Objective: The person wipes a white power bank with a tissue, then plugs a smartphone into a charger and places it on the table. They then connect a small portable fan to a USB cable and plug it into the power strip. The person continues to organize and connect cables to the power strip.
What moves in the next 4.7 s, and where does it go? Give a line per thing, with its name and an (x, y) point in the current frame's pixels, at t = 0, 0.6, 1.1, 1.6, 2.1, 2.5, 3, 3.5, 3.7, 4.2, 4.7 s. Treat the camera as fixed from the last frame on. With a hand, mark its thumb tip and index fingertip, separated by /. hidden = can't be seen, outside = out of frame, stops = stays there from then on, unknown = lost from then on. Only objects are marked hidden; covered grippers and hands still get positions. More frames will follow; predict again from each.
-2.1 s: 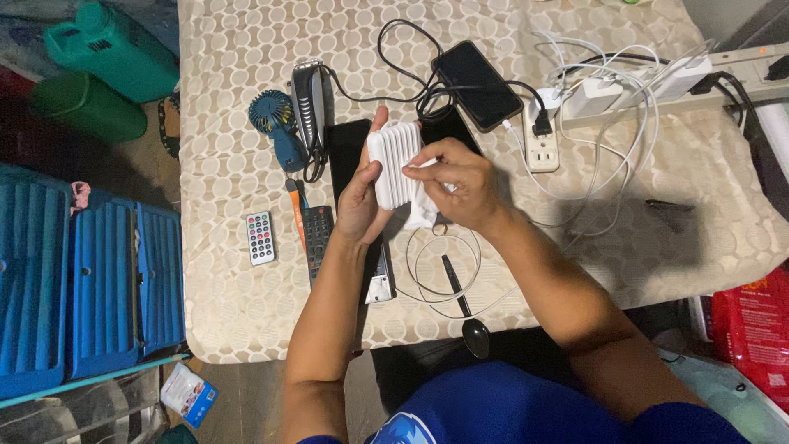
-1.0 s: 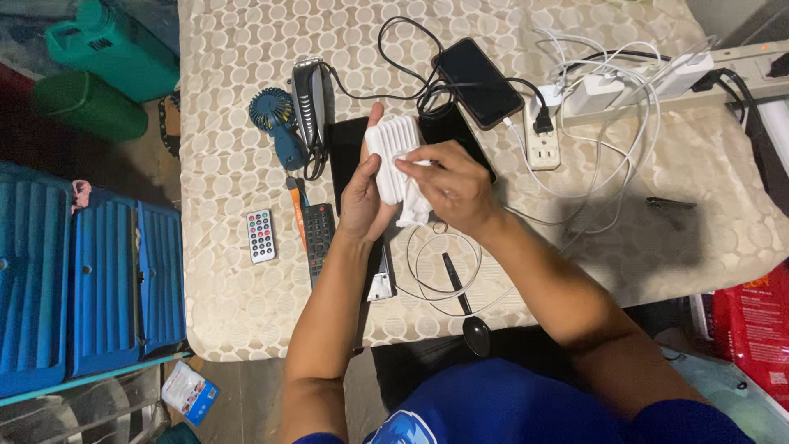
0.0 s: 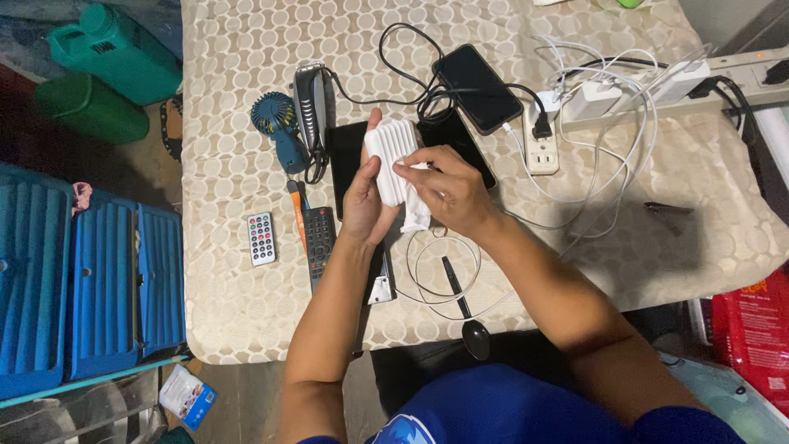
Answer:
white tissue: (417, 207) (415, 215) (415, 218) (416, 225) (423, 214) (427, 210) (446, 177) (405, 219) (409, 222) (418, 211) (420, 198)
left hand: (375, 158)/(376, 112) (369, 157)/(369, 111) (371, 156)/(370, 111) (370, 156)/(370, 112) (366, 155)/(368, 112) (361, 153)/(362, 111) (356, 148)/(369, 120) (348, 170)/(388, 132) (362, 159)/(407, 130) (380, 160)/(402, 121) (376, 153)/(398, 122)
right hand: (417, 180)/(399, 170) (414, 187)/(395, 181) (413, 192)/(393, 190) (408, 200)/(393, 198) (416, 191)/(400, 187) (414, 185)/(407, 180) (445, 151)/(426, 140) (406, 196)/(396, 181) (408, 189)/(396, 178) (422, 181)/(403, 171) (425, 173)/(405, 161)

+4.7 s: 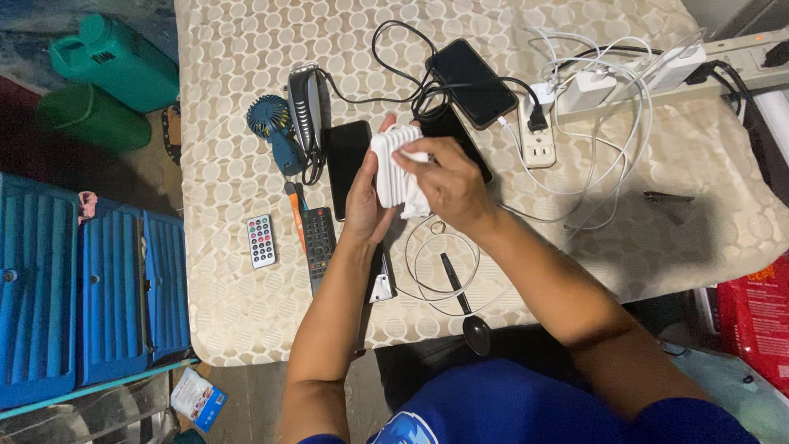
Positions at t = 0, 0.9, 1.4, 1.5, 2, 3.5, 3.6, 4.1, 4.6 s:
right hand: (419, 168)/(398, 156) (419, 167)/(402, 152) (423, 163)/(405, 148) (421, 171)/(400, 160) (421, 171)/(402, 161) (425, 156)/(412, 144) (429, 148)/(418, 132) (428, 154)/(412, 139) (419, 167)/(405, 158)

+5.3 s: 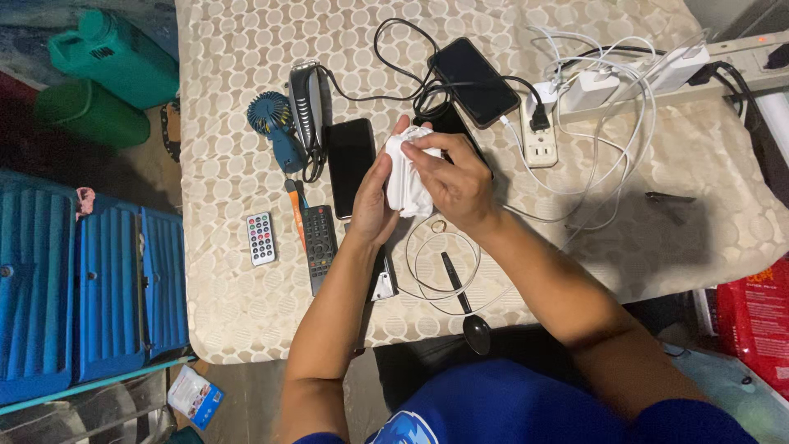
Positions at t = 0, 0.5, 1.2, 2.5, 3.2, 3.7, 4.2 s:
white ribbed power bank: (403, 169) (391, 160) (373, 157) (397, 138) (393, 156) stops
white tissue: (420, 191) (411, 202) (430, 215) (566, 236) (559, 224) (531, 212) (486, 206)
coiled white cable: (443, 258) (443, 258) (443, 258) (443, 258) (443, 258) (449, 262) (480, 245)
left hand: (386, 153)/(406, 119) (364, 146)/(384, 114) (363, 147)/(356, 112) (418, 137)/(387, 124) (480, 192)/(487, 172) (518, 224)/(519, 189) (464, 208)/(485, 182)
right hand: (417, 160)/(408, 147) (411, 175)/(398, 162) (417, 198)/(407, 192) (538, 218)/(540, 204) (599, 182)/(627, 160) (556, 151)/(556, 119) (721, 50)/(663, 56)

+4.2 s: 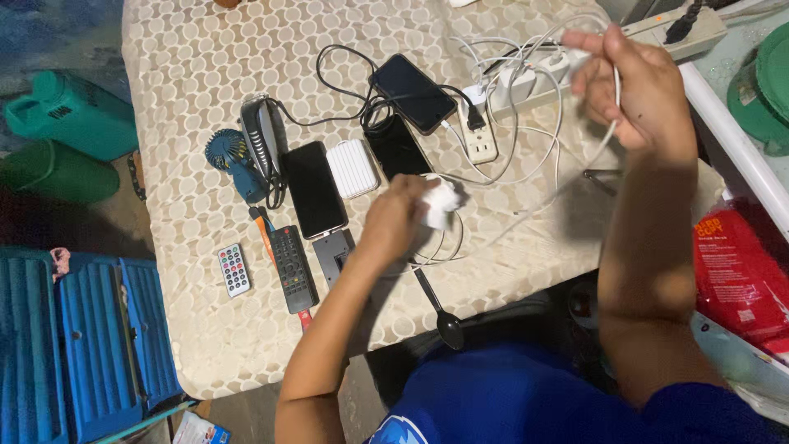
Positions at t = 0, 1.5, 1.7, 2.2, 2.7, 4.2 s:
white tissue: (440, 202) (458, 199) stops
smartphone in dark case with floral wallpaper: (412, 94) (408, 91) (408, 93) (418, 107) (421, 142) (430, 172)
coiled white cable: (436, 239) (414, 225) (412, 211) (414, 229) (415, 241) (415, 241)
white charging cable: (476, 168) (476, 168) (476, 168) (476, 168) (455, 203) (474, 262)
left hand: (421, 208)/(436, 180) (438, 291)/(468, 276) (443, 256)/(459, 240) (399, 137)/(405, 137) (410, 170)/(414, 155) (402, 158)/(436, 160)
right hand: (614, 29)/(570, 42) (449, 127)/(452, 128) (455, 129)/(454, 132) (433, 125)/(443, 132) (462, 196)/(454, 197) (532, 114)/(536, 106)

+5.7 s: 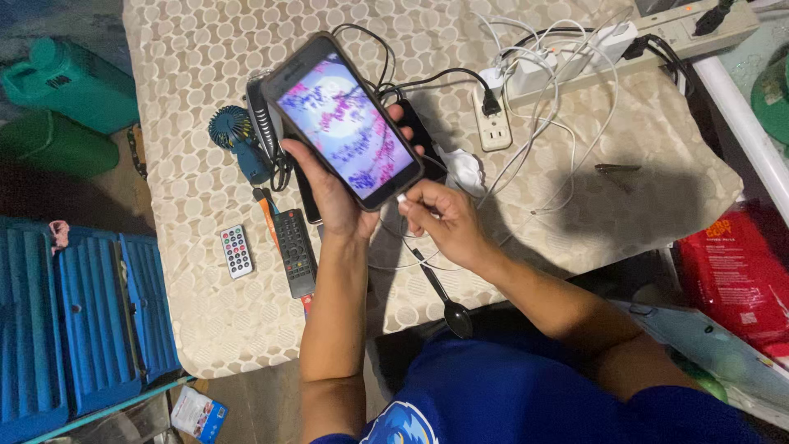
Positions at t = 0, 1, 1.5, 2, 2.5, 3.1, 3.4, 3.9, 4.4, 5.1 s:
smartphone in dark case with floral wallpaper: (344, 121) (372, 118) (400, 117) (404, 121) (408, 122) (414, 125) (419, 126) (418, 123) (411, 122) (445, 139)
white charging cable: (425, 224) (440, 224) (459, 213) (460, 214) (460, 215) (464, 216) (466, 215) (468, 216) (469, 214) (500, 231)
left hand: (280, 145)/(364, 99) (317, 121)/(389, 91) (347, 117)/(417, 92) (356, 123)/(423, 101) (356, 119)/(428, 101) (361, 123)/(426, 99) (364, 120)/(435, 97) (363, 119)/(437, 98) (359, 124)/(430, 100) (406, 130)/(458, 128)
right hand: (403, 210)/(408, 219) (446, 201)/(442, 209) (445, 191)/(443, 203) (446, 190)/(443, 202) (446, 195)/(442, 206) (449, 201)/(448, 211) (449, 195)/(448, 205) (452, 199)/(452, 208) (453, 192)/(447, 198) (489, 169)/(471, 168)

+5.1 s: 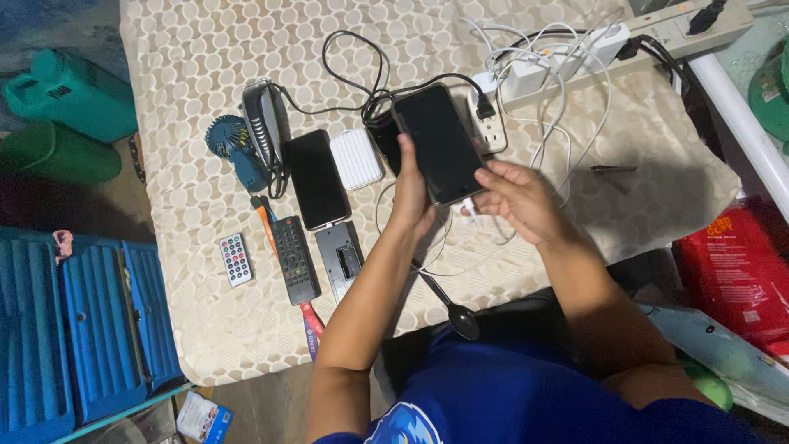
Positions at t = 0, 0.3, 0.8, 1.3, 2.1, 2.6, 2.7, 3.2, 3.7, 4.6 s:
smartphone in dark case with floral wallpaper: (440, 144) (466, 146) (462, 144) (444, 123) (437, 124) stops
black smartphone with pale edge: (385, 138) (399, 141) (397, 149) (390, 145) (383, 152) stops
white charging cable: (497, 234) (479, 218) stops
left hand: (401, 137)/(453, 133) (439, 161)/(439, 167) (449, 180)/(439, 173) (440, 181)/(426, 178) (425, 173)/(423, 166) (435, 184)/(429, 168) (430, 185)/(430, 167) (428, 193)/(425, 172) (442, 199)/(431, 177) (478, 187)/(473, 161)
right hand: (484, 173)/(466, 173) (509, 162)/(497, 168) (492, 161)/(487, 166) (470, 146)/(465, 138) (477, 164)/(472, 141) (474, 164)/(471, 146) (472, 166)/(471, 148) (468, 165)/(465, 148) (487, 113)/(488, 102) (478, 115)/(484, 105)

